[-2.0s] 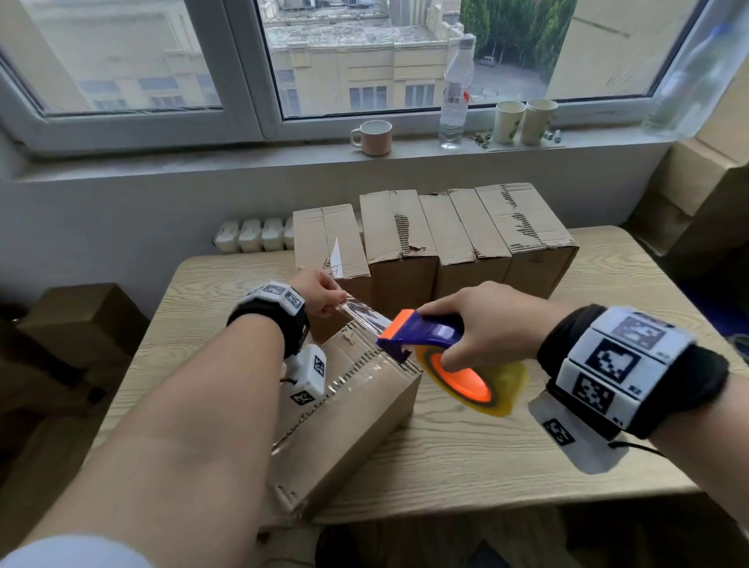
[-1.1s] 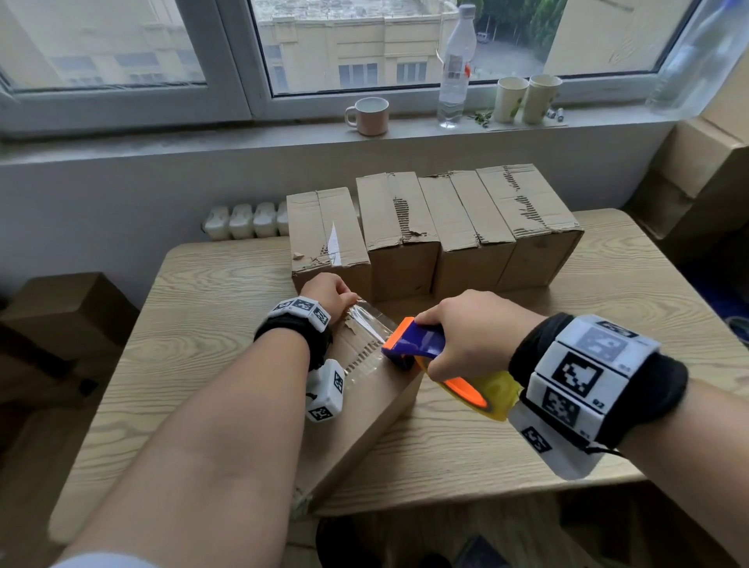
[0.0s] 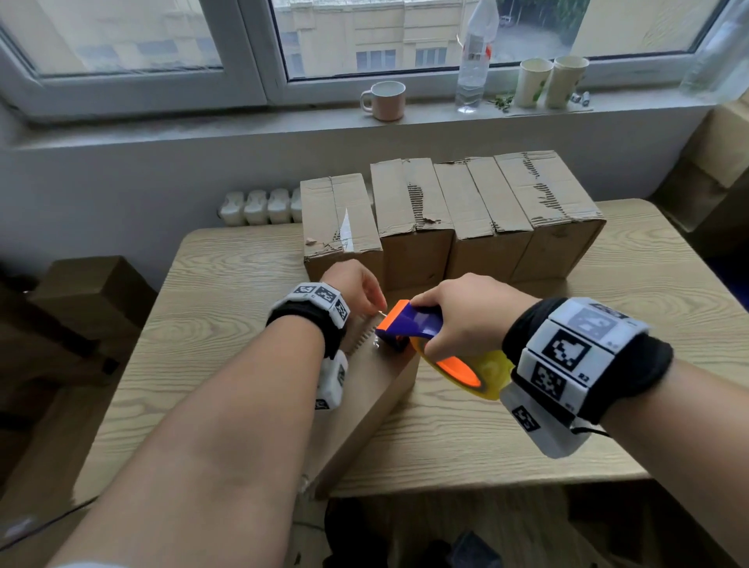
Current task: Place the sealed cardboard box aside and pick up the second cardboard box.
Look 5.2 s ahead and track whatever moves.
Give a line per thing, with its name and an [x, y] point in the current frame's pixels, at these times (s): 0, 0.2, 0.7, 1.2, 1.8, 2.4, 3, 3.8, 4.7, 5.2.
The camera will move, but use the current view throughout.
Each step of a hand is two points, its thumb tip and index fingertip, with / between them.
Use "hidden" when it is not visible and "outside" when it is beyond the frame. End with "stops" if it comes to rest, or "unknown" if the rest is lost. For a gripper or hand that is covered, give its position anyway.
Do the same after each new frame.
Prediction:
taped cardboard box: [363, 392] [370, 397] [382, 393] [385, 390] [388, 388] [367, 420] [360, 412] [363, 371] [222, 356] [230, 320]
purple and orange tape gun: [442, 345] [446, 346] [490, 365] [493, 370] [492, 370] [485, 317] [468, 333] [465, 364] stops
left hand: [374, 310]/[382, 307] [390, 316]/[387, 315] [388, 317]/[388, 317] [388, 316]/[387, 316] [382, 315]/[383, 317] [391, 311]/[406, 302] [382, 314]/[383, 307] [301, 318]/[286, 319] [123, 353]/[116, 357] [120, 315]/[104, 345]
right hand: [423, 347]/[404, 305] [430, 350]/[405, 306] [482, 372]/[441, 320] [493, 379]/[453, 341] [484, 359]/[461, 347] [484, 339]/[473, 295] [478, 361]/[466, 324] [430, 343]/[440, 332] [247, 286]/[252, 262] [231, 245]/[226, 237]

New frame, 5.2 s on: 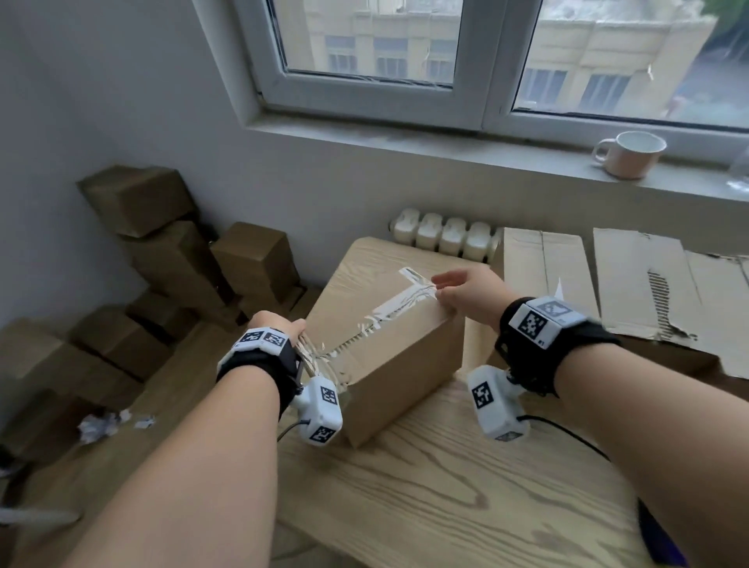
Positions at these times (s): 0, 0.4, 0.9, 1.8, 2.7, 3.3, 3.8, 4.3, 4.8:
taped cardboard box: [384, 345] [395, 327] [404, 270] [392, 259] stops
cardboard box with torn corner: [545, 269] [545, 269] [545, 269] [550, 299] [567, 401] [590, 443] [606, 452] [625, 465] [653, 513]
purple and orange tape gun: [658, 539] [658, 539] [658, 539] [658, 539] [658, 539] [658, 539] [691, 515] [686, 506] outside
left hand: [303, 315]/[281, 337] [331, 297]/[316, 318] [371, 285]/[351, 276] [561, 265]/[536, 222] [520, 365]/[477, 320] [529, 404]/[494, 340] [536, 406]/[497, 331] [536, 410]/[501, 331] [558, 377]/[542, 351]
right hand: [439, 292]/[430, 277] [440, 304]/[453, 291] [422, 308]/[423, 280] [582, 336]/[612, 353] [628, 422]/[666, 394] [706, 450]/[705, 461] [654, 509]/[724, 538] [675, 509]/[703, 514] outside

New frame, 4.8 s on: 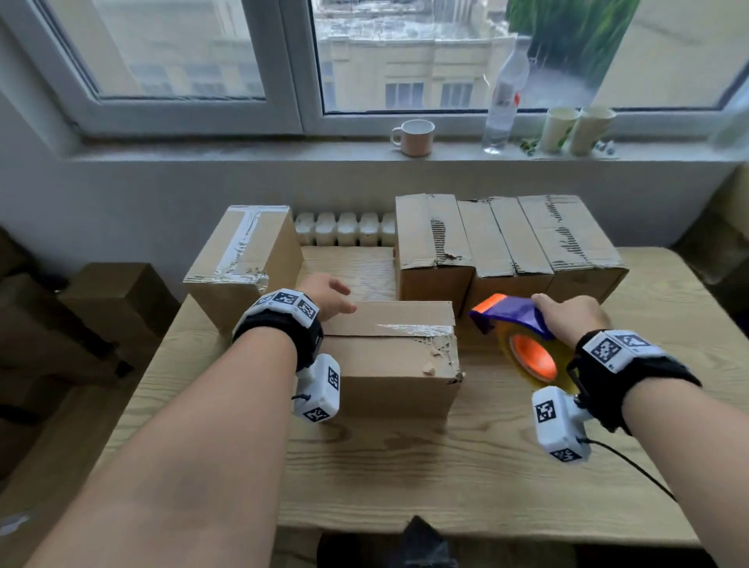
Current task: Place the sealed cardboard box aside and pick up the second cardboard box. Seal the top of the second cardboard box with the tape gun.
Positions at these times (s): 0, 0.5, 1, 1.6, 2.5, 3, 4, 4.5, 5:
cardboard box with torn corner: [390, 354] [390, 354] [390, 354] [390, 354] [390, 354] [390, 354] [390, 354] [374, 364] [360, 359]
purple and orange tape gun: [521, 334] [438, 277] [408, 273] [391, 282] [385, 280] [379, 285] [372, 316] [369, 320] [351, 314]
left hand: [356, 306]/[349, 293] [376, 257]/[392, 276] [364, 274]/[364, 279] [347, 276]/[351, 271] [340, 295]/[336, 299] [327, 293]/[321, 298] [301, 331]/[300, 337] [327, 323]/[312, 327] [311, 302]/[307, 304]
right hand: [532, 296]/[554, 324] [439, 258]/[453, 268] [403, 258]/[421, 260] [394, 271]/[404, 279] [410, 310]/[384, 256] [408, 313]/[371, 256] [387, 325]/[346, 288] [380, 324]/[344, 291] [359, 324]/[328, 289]

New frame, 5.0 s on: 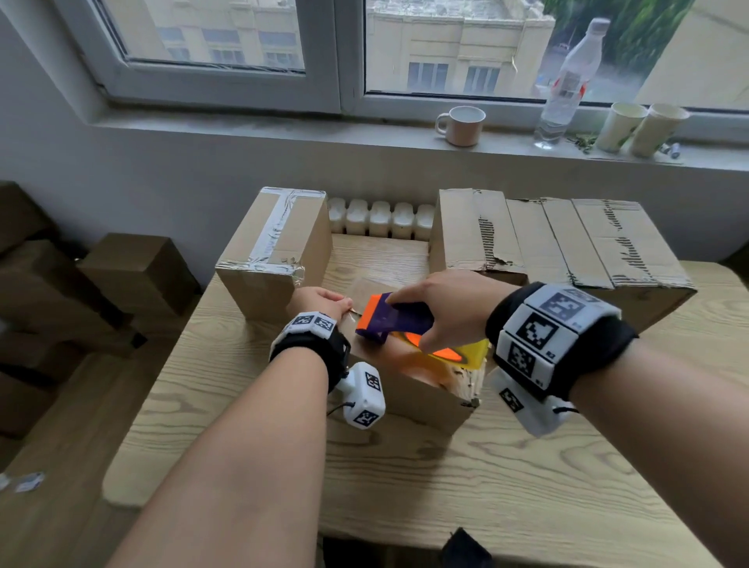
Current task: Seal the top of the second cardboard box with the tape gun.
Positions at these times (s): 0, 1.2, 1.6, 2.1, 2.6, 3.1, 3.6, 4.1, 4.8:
cardboard box with torn corner: [410, 372] [416, 367] [415, 366] [412, 365] [406, 365] [411, 368] [424, 363] stops
purple and orange tape gun: [415, 330] [490, 348] [484, 346] [480, 346] [459, 345] [475, 350] [544, 379] [561, 389] [554, 392]
left hand: [349, 301]/[345, 302] [357, 306]/[353, 306] [390, 308]/[349, 279] [379, 309]/[362, 283] [403, 306]/[390, 267] [409, 314]/[391, 275] [409, 315]/[389, 275] [459, 337]/[433, 290] [458, 336]/[435, 294]
right hand: [413, 336]/[379, 294] [496, 356]/[446, 308] [478, 346]/[436, 310] [475, 346]/[436, 309] [443, 349]/[425, 314] [461, 352]/[436, 314] [540, 389]/[495, 333] [551, 396]/[509, 346] [562, 407]/[503, 346]

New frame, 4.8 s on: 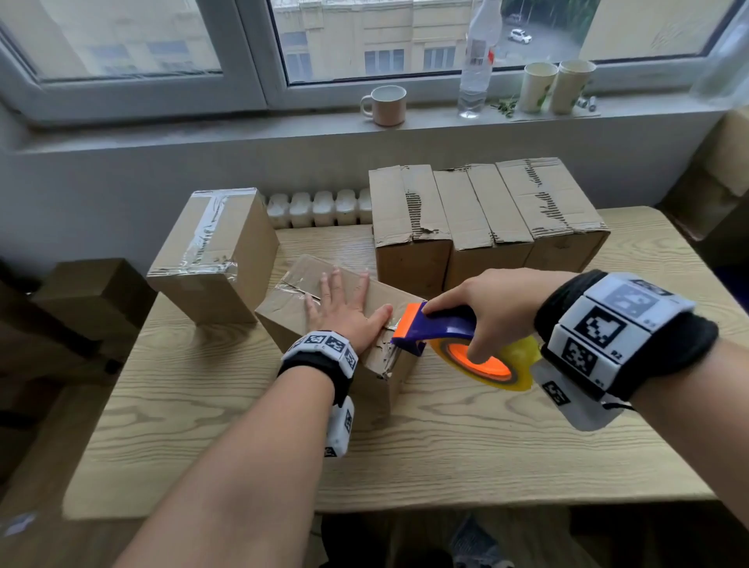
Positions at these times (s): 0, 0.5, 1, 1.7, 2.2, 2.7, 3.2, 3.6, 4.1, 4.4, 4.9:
cardboard box with torn corner: [342, 330] [353, 331] [360, 329] [344, 333] [366, 366] [364, 401] [345, 396] stops
purple and orange tape gun: [459, 341] [477, 354] [484, 366] [476, 362] [489, 321] [460, 288] [435, 268] [412, 283] [458, 319] stops
left hand: [388, 306]/[366, 270] [387, 306]/[363, 271] [390, 307]/[366, 271] [394, 304]/[357, 274] [404, 345]/[409, 304] [393, 314]/[365, 303] [383, 258]/[386, 265] [366, 264]/[364, 266] [340, 294]/[340, 292] [344, 294]/[339, 292] [351, 294]/[342, 294]
right hand: [464, 353]/[414, 307] [502, 382]/[442, 320] [495, 386]/[443, 335] [473, 360]/[455, 334] [486, 324]/[470, 281] [473, 312]/[471, 273] [454, 299]/[444, 248] [429, 308]/[395, 241] [454, 323]/[415, 271] [454, 324]/[417, 273] [453, 324]/[420, 276]

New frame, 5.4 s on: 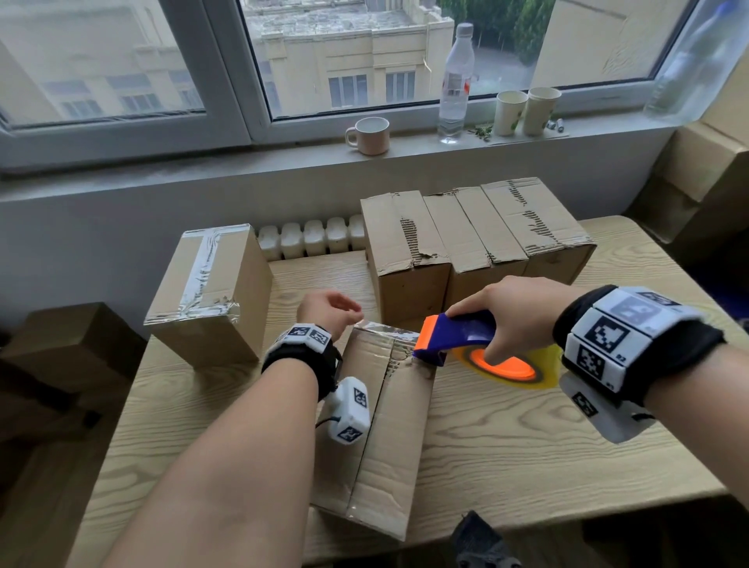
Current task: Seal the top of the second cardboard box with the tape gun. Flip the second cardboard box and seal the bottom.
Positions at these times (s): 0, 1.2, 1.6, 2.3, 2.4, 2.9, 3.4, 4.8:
cardboard box with torn corner: [374, 427] [405, 434] [413, 435] [409, 438] [409, 439] [408, 449] [405, 443] [383, 392]
purple and orange tape gun: [480, 344] [505, 352] [518, 359] [502, 351] [484, 352] [500, 353] [508, 352] [499, 320]
left hand: [365, 317]/[360, 311] [408, 346]/[407, 341] [408, 345]/[409, 340] [409, 343]/[405, 339] [409, 343]/[405, 339] [434, 365]/[446, 349] [433, 363]/[436, 352] [345, 348]/[325, 348]
right hand: [476, 350]/[435, 306] [517, 360]/[463, 313] [538, 373]/[480, 324] [512, 353]/[460, 328] [506, 352]/[462, 344] [507, 363]/[471, 331] [514, 363]/[481, 327] [498, 326]/[475, 278]

